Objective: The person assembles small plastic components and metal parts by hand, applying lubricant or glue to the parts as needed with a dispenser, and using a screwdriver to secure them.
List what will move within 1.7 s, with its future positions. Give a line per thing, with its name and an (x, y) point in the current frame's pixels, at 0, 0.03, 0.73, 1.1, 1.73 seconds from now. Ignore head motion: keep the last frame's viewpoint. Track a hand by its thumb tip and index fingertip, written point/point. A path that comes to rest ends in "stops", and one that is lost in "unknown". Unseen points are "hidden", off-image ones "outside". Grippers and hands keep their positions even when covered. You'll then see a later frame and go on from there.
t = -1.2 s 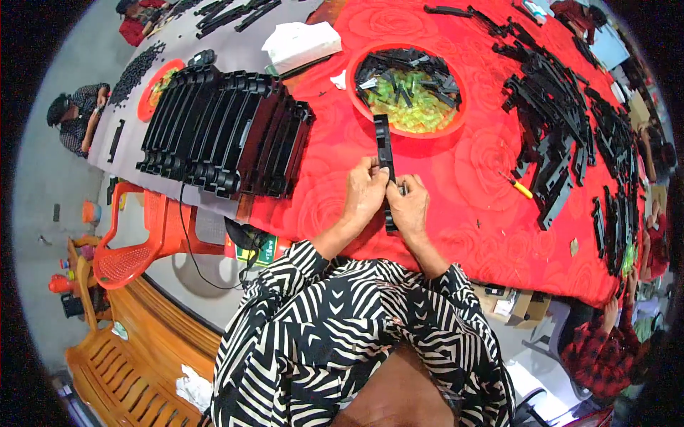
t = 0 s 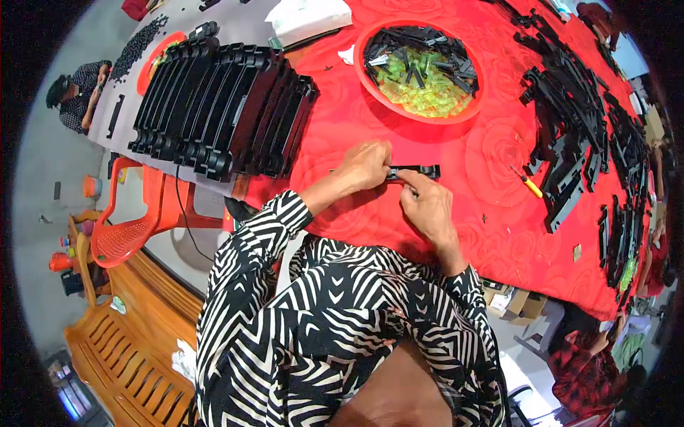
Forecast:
screwdriver with gray handle: hidden hidden (414, 196) (418, 196) (422, 161)
right hand: (410, 185)/(405, 172) (409, 187)/(402, 173) (407, 189)/(403, 176) (410, 191)/(399, 177) (447, 143)/(420, 143)

